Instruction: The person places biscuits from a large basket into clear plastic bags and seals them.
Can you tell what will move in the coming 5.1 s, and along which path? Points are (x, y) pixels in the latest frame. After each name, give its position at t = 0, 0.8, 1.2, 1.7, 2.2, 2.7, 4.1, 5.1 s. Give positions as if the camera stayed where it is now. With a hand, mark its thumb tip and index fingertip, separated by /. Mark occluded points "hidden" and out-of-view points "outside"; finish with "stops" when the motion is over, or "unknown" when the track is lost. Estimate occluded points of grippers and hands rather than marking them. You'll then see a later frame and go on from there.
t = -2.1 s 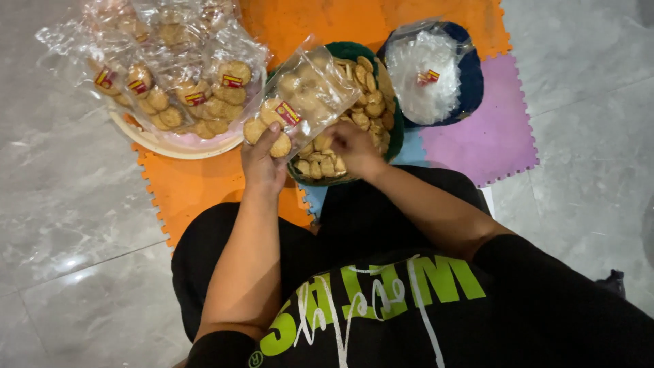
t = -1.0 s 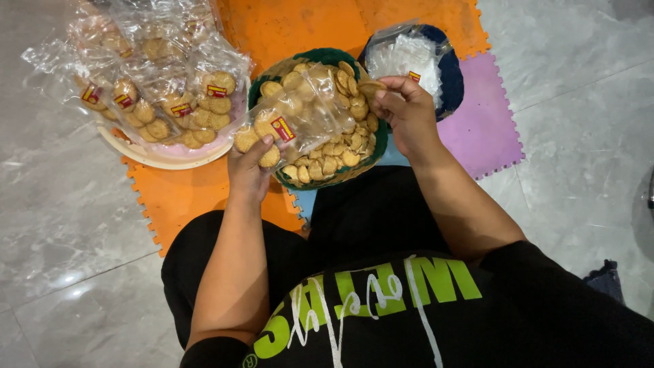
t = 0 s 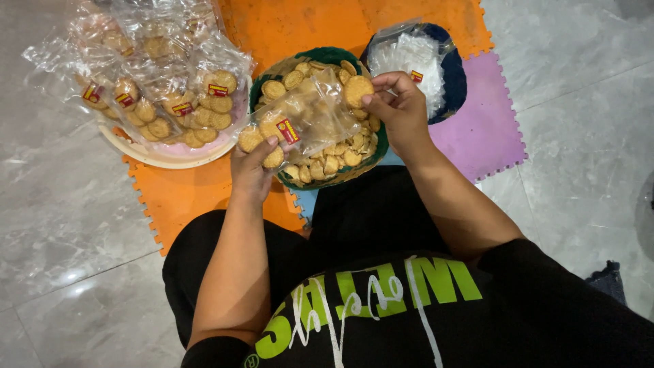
clear plastic biscuit bag with red label: (298, 121) (303, 128) (303, 128) (305, 132) (306, 132) (308, 131) (312, 134) (302, 121)
round golden biscuit: (358, 91) (342, 124) (335, 126) (326, 139) (321, 140) (320, 138) (306, 153) (296, 143)
left hand: (275, 137)/(263, 134) (284, 141)/(269, 132) (284, 140)/(272, 131) (288, 142)/(277, 134) (291, 143)/(279, 135) (293, 143)/(282, 134) (295, 145)/(284, 131) (282, 138)/(269, 123)
right hand: (362, 98)/(374, 82) (344, 117)/(344, 108) (339, 135)/(340, 109) (338, 147)/(324, 120) (341, 144)/(326, 125) (340, 140)/(328, 119) (353, 156)/(328, 141) (338, 132)/(324, 125)

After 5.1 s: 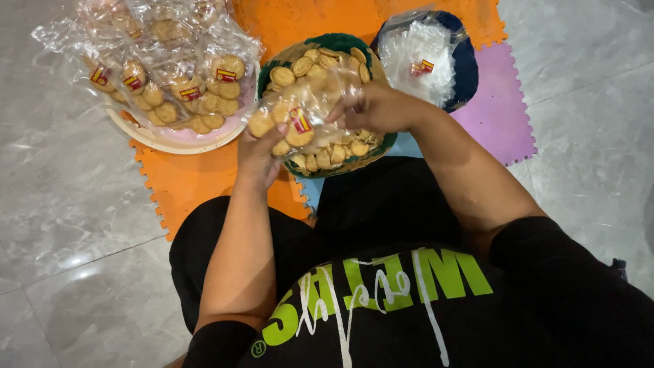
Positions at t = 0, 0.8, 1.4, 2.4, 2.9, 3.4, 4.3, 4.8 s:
clear plastic biscuit bag with red label: (306, 110) (292, 96) (277, 86) (280, 92) (276, 91) (277, 100) (275, 105) (273, 111)
round golden biscuit: (299, 133) (285, 123) (274, 118) (271, 116) (269, 114) (271, 117) (270, 123) (267, 127)
round golden biscuit: hidden hidden hidden (355, 35) (338, 66) (336, 65) (318, 94) (316, 102)
left hand: (285, 128)/(272, 112) (265, 121)/(252, 110) (253, 118)/(241, 107) (253, 114)/(238, 100) (253, 111)/(236, 99) (258, 111)/(241, 100) (257, 117)/(242, 105) (253, 122)/(238, 111)
right hand: (342, 122)/(328, 114) (293, 155)/(300, 152) (290, 125)/(291, 119) (360, 42)/(371, 26) (344, 61)/(341, 39) (340, 59)/(344, 45) (329, 90)/(331, 78) (331, 95)/(326, 83)

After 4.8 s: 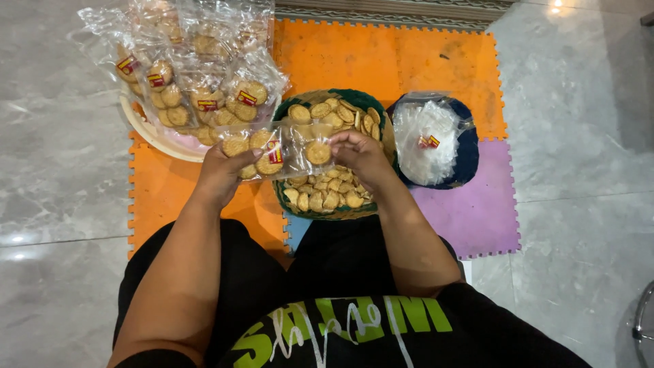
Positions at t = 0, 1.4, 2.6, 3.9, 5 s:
clear plastic biscuit bag with red label: (278, 150) (288, 150) (294, 150) (298, 152) (259, 126)
round golden biscuit: (269, 163) (281, 163) (289, 163) (294, 174) (275, 143)
round golden biscuit: (318, 152) (301, 144) (300, 136) (288, 149) (249, 124)
left hand: (257, 155)/(246, 142) (272, 160)/(262, 145) (277, 157)/(267, 148) (288, 171)/(284, 156) (252, 142)/(253, 133)
right hand: (333, 150)/(331, 139) (312, 157)/(307, 136) (311, 151)/(311, 142) (331, 137)/(333, 119) (315, 158)/(320, 153)

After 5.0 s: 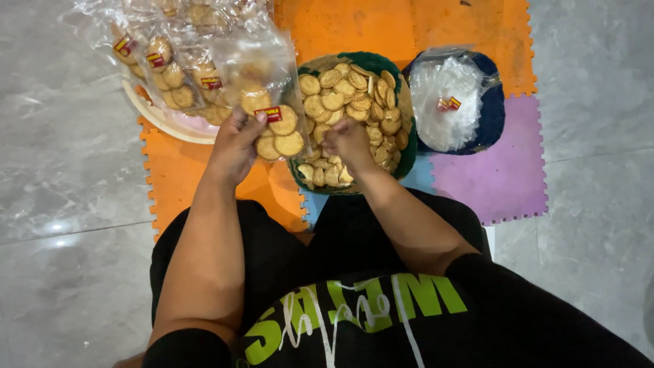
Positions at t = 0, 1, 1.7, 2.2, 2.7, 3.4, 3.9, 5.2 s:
clear plastic biscuit bag with red label: (266, 102) (313, 137) (311, 142) (306, 146) (306, 149) (306, 148) (305, 148) (301, 159)
round golden biscuit: (283, 121) (306, 160) (301, 161) (295, 163) (296, 168) (300, 163) (299, 163) (299, 175)
round golden biscuit: (255, 101) (297, 137) (297, 141) (293, 142) (297, 146) (298, 141) (296, 139) (297, 148)
round golden biscuit: hidden (353, 92) (339, 113) (330, 131) (331, 133) (325, 133) stops
left hand: (259, 120)/(260, 110) (300, 157)/(300, 143) (296, 160)/(294, 147) (295, 160)/(292, 146) (296, 168)/(293, 154) (298, 162)/(297, 147) (295, 160)/(295, 141) (301, 163)/(301, 157)
right hand: (326, 134)/(331, 128) (355, 89)/(368, 73) (341, 119)/(346, 105) (343, 135)/(337, 126) (345, 133)/(336, 124) (331, 142)/(329, 129) (333, 131)/(337, 126) (329, 149)/(327, 141)

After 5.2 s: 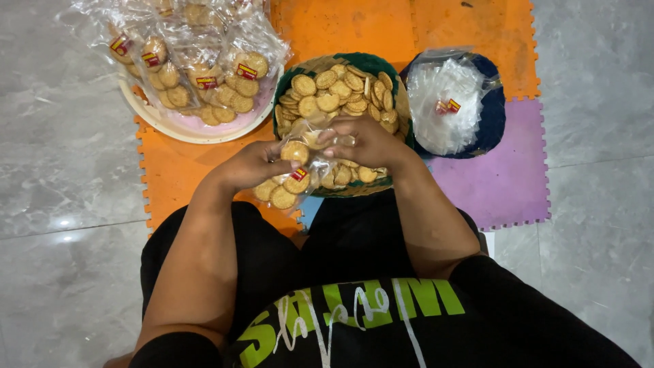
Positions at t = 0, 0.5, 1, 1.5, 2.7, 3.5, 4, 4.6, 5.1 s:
round golden biscuit: (294, 154) (295, 156) (298, 161) (302, 168) (299, 167) (298, 157) stops
round golden biscuit: (318, 139) (319, 144) (322, 160) (324, 165) (322, 169) (321, 156) (318, 159) (319, 159) (318, 164)
left hand: (298, 169)/(298, 163) (300, 172)/(304, 154) (296, 175)/(302, 158) (298, 178)/(303, 163) (298, 186)/(303, 164) (302, 176)/(308, 150) (303, 169)/(306, 146) (300, 154)/(305, 141) (309, 152)/(315, 138)
right hand: (326, 156)/(324, 148) (329, 157)/(319, 146) (329, 160)/(320, 147) (332, 173)/(322, 171) (333, 169)/(321, 169) (323, 152)/(322, 145) (321, 159)/(318, 144) (323, 155)/(322, 144) (323, 163)/(320, 155)

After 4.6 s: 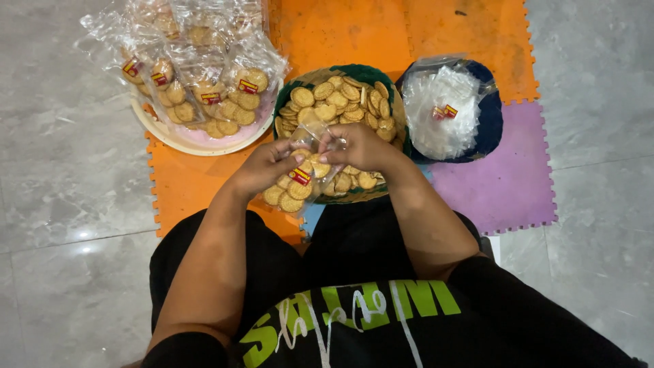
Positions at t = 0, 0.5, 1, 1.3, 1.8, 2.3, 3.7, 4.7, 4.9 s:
clear plastic biscuit bag with red label: (304, 168) (305, 169) (316, 157) (320, 161) (318, 158) (318, 149) stops
round golden biscuit: (299, 188) (302, 189) (324, 170) (328, 177) (327, 171) (330, 167) stops
round golden biscuit: (301, 162) (302, 164) (309, 151) (311, 154) (309, 150) (309, 147) stops
round golden biscuit: (319, 166) (317, 171) (323, 148) (328, 153) (327, 148) (327, 144) stops
left hand: (300, 162)/(305, 149) (309, 159)/(314, 145) (307, 131)/(306, 126) (313, 127)/(313, 125) (302, 121)/(301, 125) (293, 115)/(295, 119) (289, 111)/(287, 121) (296, 108)/(301, 119) (291, 107)/(296, 120)
right hand: (322, 162)/(321, 151) (322, 169)/(320, 162) (325, 130)/(327, 114) (322, 129)/(323, 117) (322, 126)/(328, 124) (340, 110)/(341, 116) (332, 113)/(339, 116) (323, 119)/(324, 116) (329, 115)/(331, 114)

